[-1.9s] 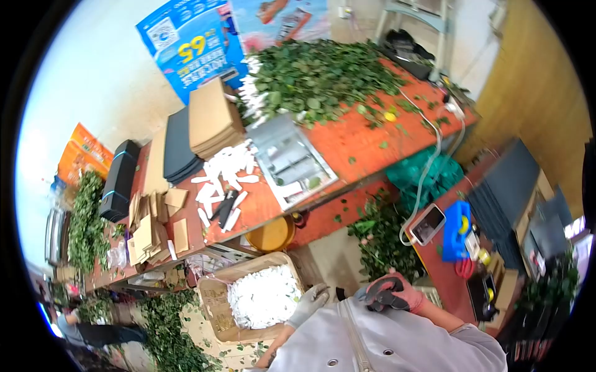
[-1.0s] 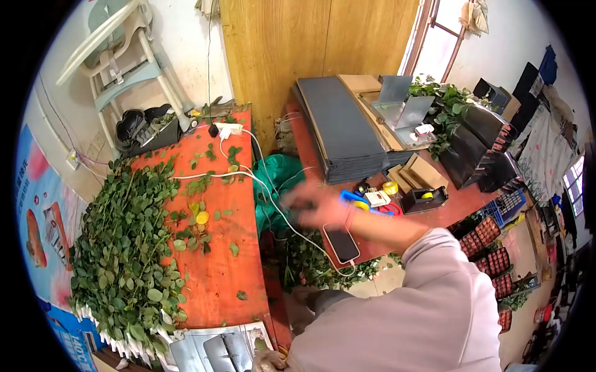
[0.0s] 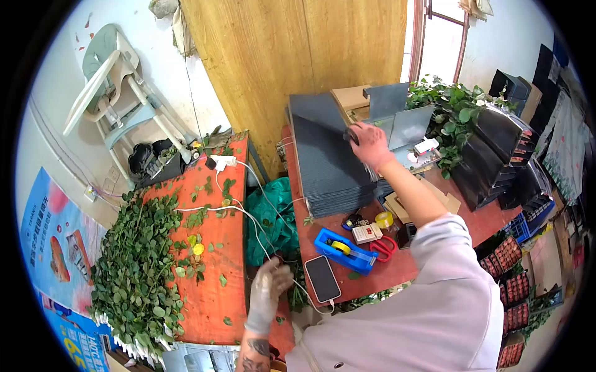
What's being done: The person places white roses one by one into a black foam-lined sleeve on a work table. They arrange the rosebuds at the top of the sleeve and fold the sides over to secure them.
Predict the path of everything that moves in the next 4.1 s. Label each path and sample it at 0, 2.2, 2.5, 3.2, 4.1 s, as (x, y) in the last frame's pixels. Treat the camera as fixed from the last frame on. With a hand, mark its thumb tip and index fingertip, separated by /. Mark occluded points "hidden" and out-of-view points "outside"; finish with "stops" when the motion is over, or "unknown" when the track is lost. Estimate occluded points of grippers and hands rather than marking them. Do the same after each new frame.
black corrugated wrapping sheet: (326, 141) hidden (116, 318) (133, 352) (116, 314)

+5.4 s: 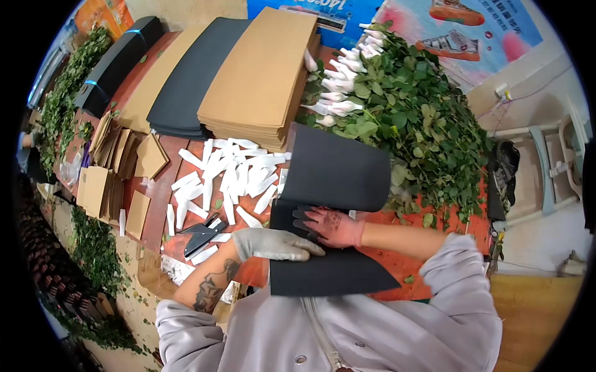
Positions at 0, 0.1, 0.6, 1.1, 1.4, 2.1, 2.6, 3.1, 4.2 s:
black corrugated wrapping sheet: (321, 223) (316, 227) (326, 223) (323, 226) (325, 224) (346, 247) (325, 226) (316, 233) (316, 233)
small brown cardboard piece: (138, 215) (138, 215) (138, 215) (138, 215) (138, 206) (167, 187) (334, 235) (309, 229) (301, 228)
left hand: (307, 259)/(319, 253) (300, 259)/(314, 253) (298, 264)/(317, 259) (292, 253)/(302, 249) (147, 207)/(133, 196) (140, 213)/(115, 179) (284, 258)/(291, 240) (280, 263)/(286, 250) (274, 262)/(279, 252)
right hand: (318, 237)/(304, 221) (315, 239)/(302, 225) (315, 245)/(304, 228) (315, 242)/(303, 232) (316, 241)/(305, 230) (332, 254)/(318, 208) (344, 232)/(337, 235) (320, 225)/(320, 225) (314, 227)/(318, 230)

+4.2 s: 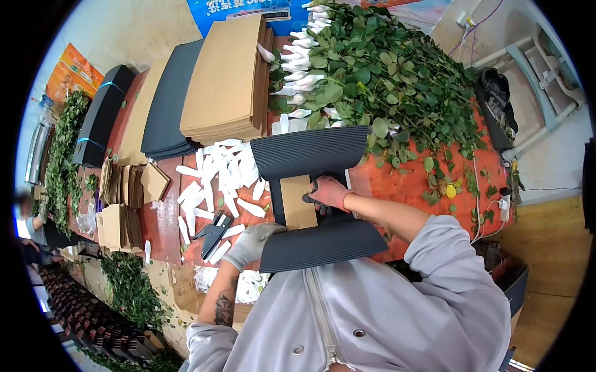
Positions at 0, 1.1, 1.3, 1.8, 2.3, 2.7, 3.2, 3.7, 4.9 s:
bunch of leafy roses: hidden hidden hidden hidden hidden hidden (349, 43) (352, 47) (434, 34)
left hand: (277, 238)/(281, 229) (293, 220)/(297, 207) (293, 218)/(295, 204) (289, 208)/(291, 194) (259, 225)/(257, 211) (248, 235)/(243, 222) (246, 231)/(244, 221) (216, 230)/(214, 220) (327, 59)/(320, 55)
right hand: (308, 197)/(314, 199) (336, 61)/(339, 50) (333, 55)/(340, 45) (350, 59)/(348, 54) (342, 56)/(338, 44) (341, 62)/(339, 49) (347, 52)/(350, 39) (360, 53)/(359, 43) (436, 50)/(444, 28)

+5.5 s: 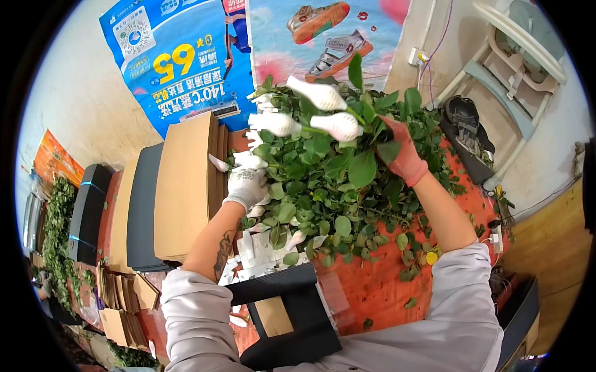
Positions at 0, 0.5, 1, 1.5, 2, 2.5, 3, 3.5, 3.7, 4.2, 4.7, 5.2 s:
bunch of leafy roses: (361, 130) (321, 187) (328, 184) (334, 207) (410, 177) (561, 140) (409, 291) (291, 314) stops
left hand: (268, 184)/(263, 174) (281, 185)/(281, 190) (271, 179)/(278, 170) (282, 202)/(283, 193) (293, 191)/(284, 177) (266, 202)/(259, 199) (201, 261)/(201, 252) (253, 338)/(251, 324) (259, 335)/(257, 321) (263, 334)/(253, 314) (265, 336)/(259, 316) (260, 333)/(257, 319)
right hand: (368, 148)/(372, 115) (336, 193)/(327, 164) (339, 192)/(336, 165) (348, 215)/(344, 193) (396, 185)/(407, 148) (580, 131)/(578, 123) (434, 288)/(403, 257) (308, 314)/(293, 296) (315, 315)/(299, 297) (289, 316)/(279, 299) (291, 315)/(284, 299) (286, 321)/(277, 308)

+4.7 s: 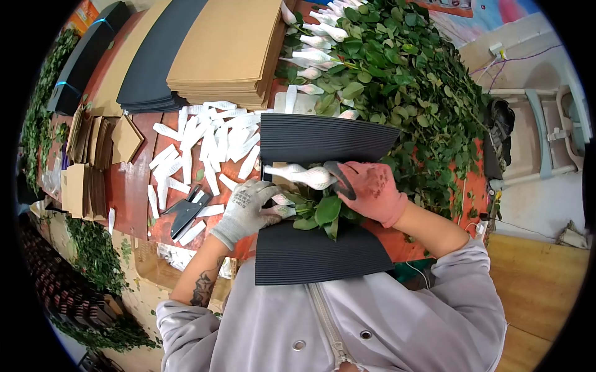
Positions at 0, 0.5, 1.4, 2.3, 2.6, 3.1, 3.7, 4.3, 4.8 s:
white foam net bud sleeve: hidden hidden (289, 188) (296, 175) (297, 177) (292, 179) (286, 182) stops
left hand: (277, 218)/(280, 188) (275, 212)/(275, 191) (274, 217)/(280, 203) (274, 178)/(276, 169) (275, 179)/(278, 171) (287, 202)/(293, 182) (271, 217)/(264, 209) (271, 216)/(278, 205) (273, 210)/(271, 200)
right hand: (333, 195)/(333, 171) (321, 202)/(317, 181) (312, 205)/(307, 180) (320, 188)/(317, 164) (325, 187)/(322, 168) (313, 181)/(308, 169) (305, 211)/(305, 206) (311, 212)/(312, 208) (309, 211)/(304, 192)

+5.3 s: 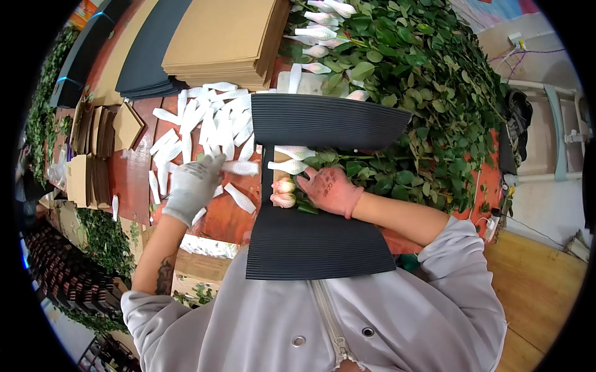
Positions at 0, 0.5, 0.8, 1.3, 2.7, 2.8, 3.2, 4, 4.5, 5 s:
white foam net bud sleeve: (289, 166) (289, 166) (287, 166) (285, 172) (234, 169) (234, 169) (234, 169) hidden hidden hidden
white foam net bud sleeve: (295, 152) (295, 152) (295, 152) (295, 152) (284, 159) (286, 156) (282, 159) hidden hidden hidden
left hand: (223, 178)/(225, 170) (286, 205)/(286, 196) (283, 205)/(286, 199) (269, 174)/(269, 166) (284, 198)/(288, 183) (283, 199)/(287, 184) (282, 197)/(288, 181) (211, 158)/(212, 152) (272, 178)/(290, 161) (277, 184)/(289, 168)
right hand: (313, 194)/(306, 179) (314, 187)/(312, 166) (312, 180)/(308, 160) (311, 184)/(305, 169) (314, 162)/(307, 150) (315, 160)/(309, 148) (310, 166)/(305, 154) (310, 166)/(303, 155) (313, 180)/(310, 172) (364, 120)/(362, 101)

